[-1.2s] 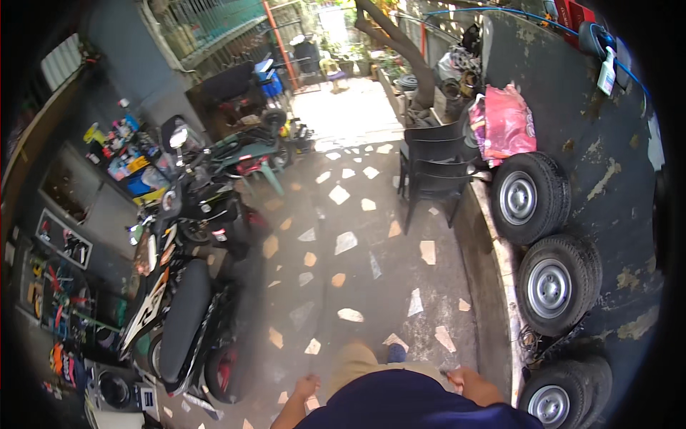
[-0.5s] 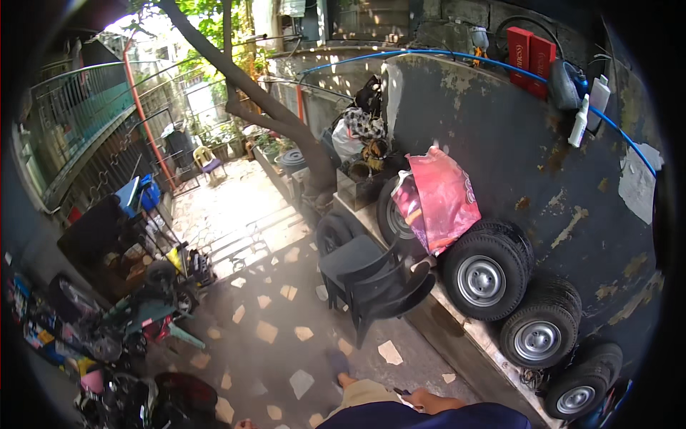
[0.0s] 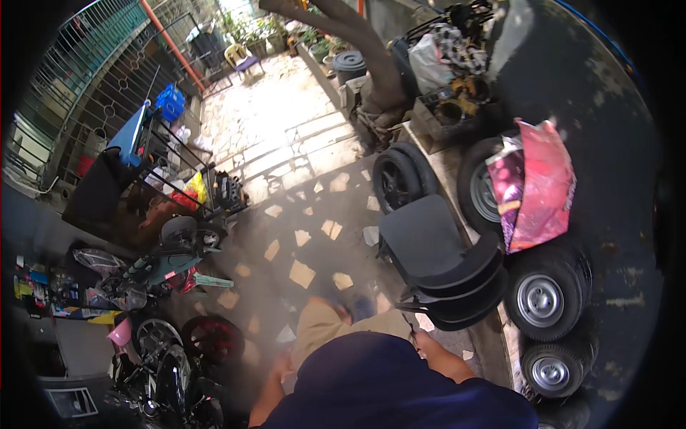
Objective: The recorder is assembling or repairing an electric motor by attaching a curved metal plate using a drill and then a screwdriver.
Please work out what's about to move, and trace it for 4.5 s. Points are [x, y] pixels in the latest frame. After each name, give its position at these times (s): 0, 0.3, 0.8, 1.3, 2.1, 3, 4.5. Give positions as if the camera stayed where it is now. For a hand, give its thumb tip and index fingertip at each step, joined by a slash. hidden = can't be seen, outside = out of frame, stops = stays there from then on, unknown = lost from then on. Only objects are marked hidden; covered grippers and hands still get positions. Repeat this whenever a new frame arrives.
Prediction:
small blue-handled hand tool: [413, 331] [397, 290] [348, 184] [336, 165] [291, 192] [314, 159] [271, 392]
left hand: [294, 351]/[294, 352] [254, 302]/[256, 305] [225, 259]/[226, 264] [258, 264]/[262, 271] [315, 299]/[322, 298] [276, 247]/[280, 255] [389, 392]/[392, 379]
right hand: [408, 333]/[409, 337] [388, 293]/[390, 298] [342, 190]/[347, 196] [333, 166]/[339, 168] [285, 191]/[300, 189] [314, 143]/[325, 145] [274, 392]/[270, 382]

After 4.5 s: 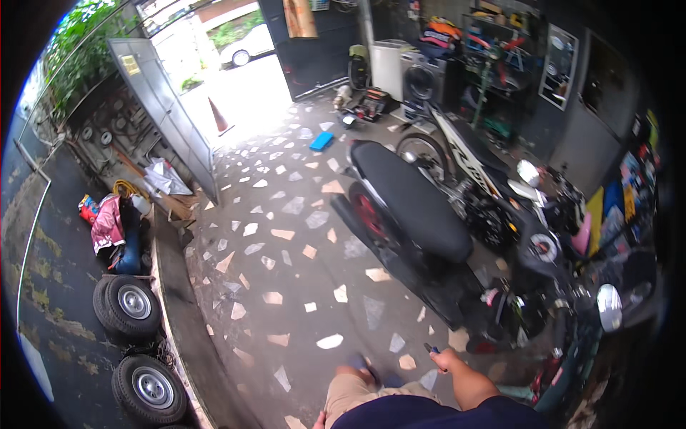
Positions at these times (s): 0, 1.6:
small blue-handled hand tool: [433, 351] [342, 159]
left hand: [309, 411]/[312, 410] [264, 183]/[265, 188]
right hand: [430, 353]/[437, 363] [339, 157]/[341, 166]

